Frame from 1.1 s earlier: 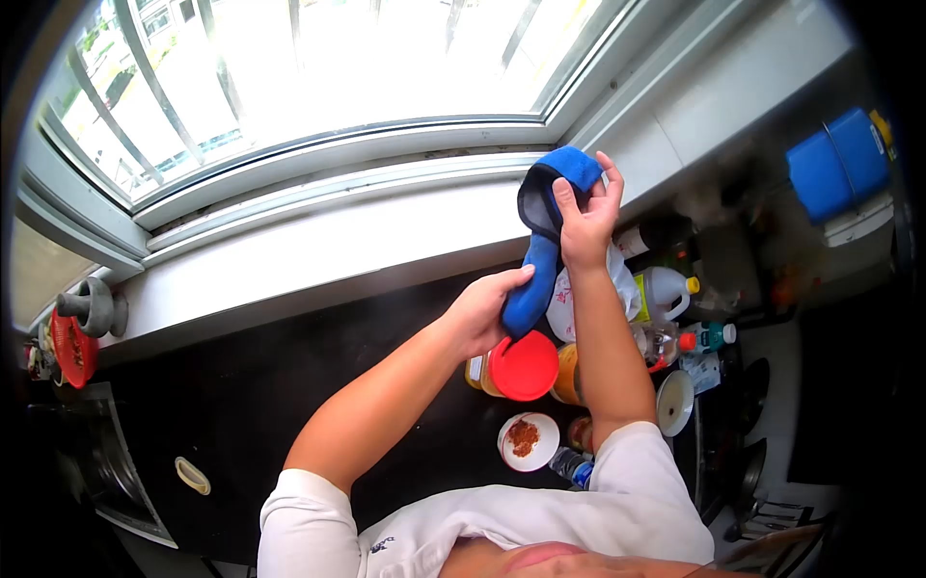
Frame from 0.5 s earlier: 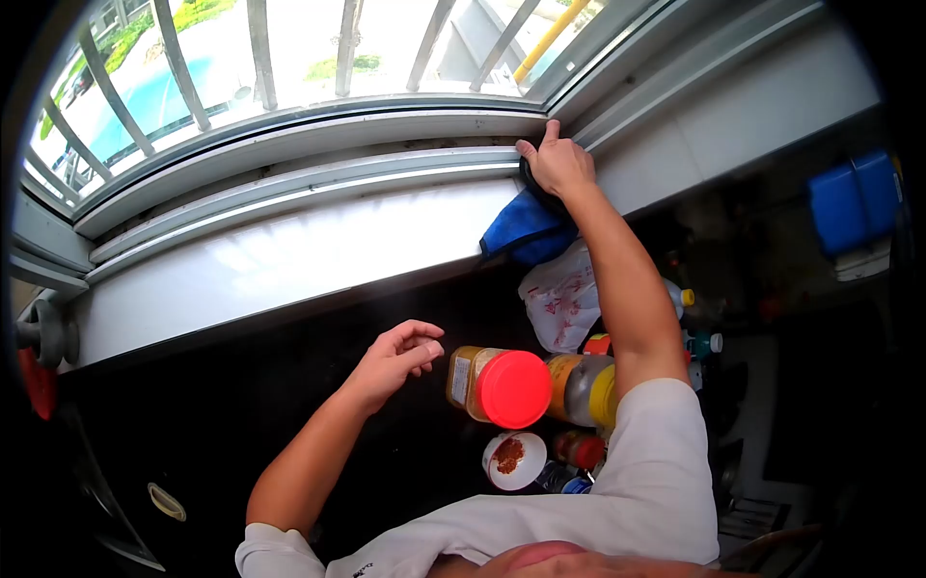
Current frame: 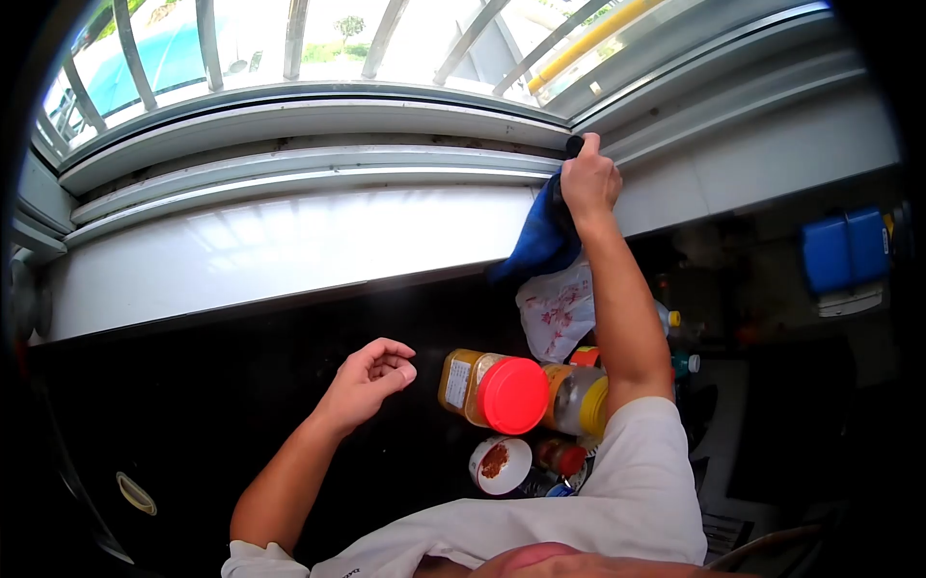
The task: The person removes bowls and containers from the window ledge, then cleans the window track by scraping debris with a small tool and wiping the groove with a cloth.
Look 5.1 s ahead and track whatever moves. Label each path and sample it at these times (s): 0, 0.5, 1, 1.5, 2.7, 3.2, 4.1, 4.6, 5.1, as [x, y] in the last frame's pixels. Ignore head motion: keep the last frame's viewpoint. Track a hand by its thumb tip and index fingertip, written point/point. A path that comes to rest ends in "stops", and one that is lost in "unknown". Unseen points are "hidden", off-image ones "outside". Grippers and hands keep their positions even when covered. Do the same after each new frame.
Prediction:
blue and black cloth: [544, 231] [555, 234] [525, 221] [564, 224] [509, 212] [568, 225] [498, 215] [549, 223] [574, 218]
left hand: [410, 372]/[412, 357] [401, 397]/[399, 380] [405, 410]/[403, 389] [383, 419]/[376, 390] [333, 433]/[324, 412] [323, 431]/[313, 412] [315, 455]/[304, 438] [248, 402]/[238, 400] [251, 402]/[242, 404]
right hand: [574, 162]/[585, 145] [573, 171]/[569, 151] [498, 159]/[503, 137] [629, 160]/[643, 154] [504, 161]/[510, 130] [615, 166]/[636, 149] [532, 180]/[540, 149] [587, 179]/[588, 160] [583, 178]/[580, 179]

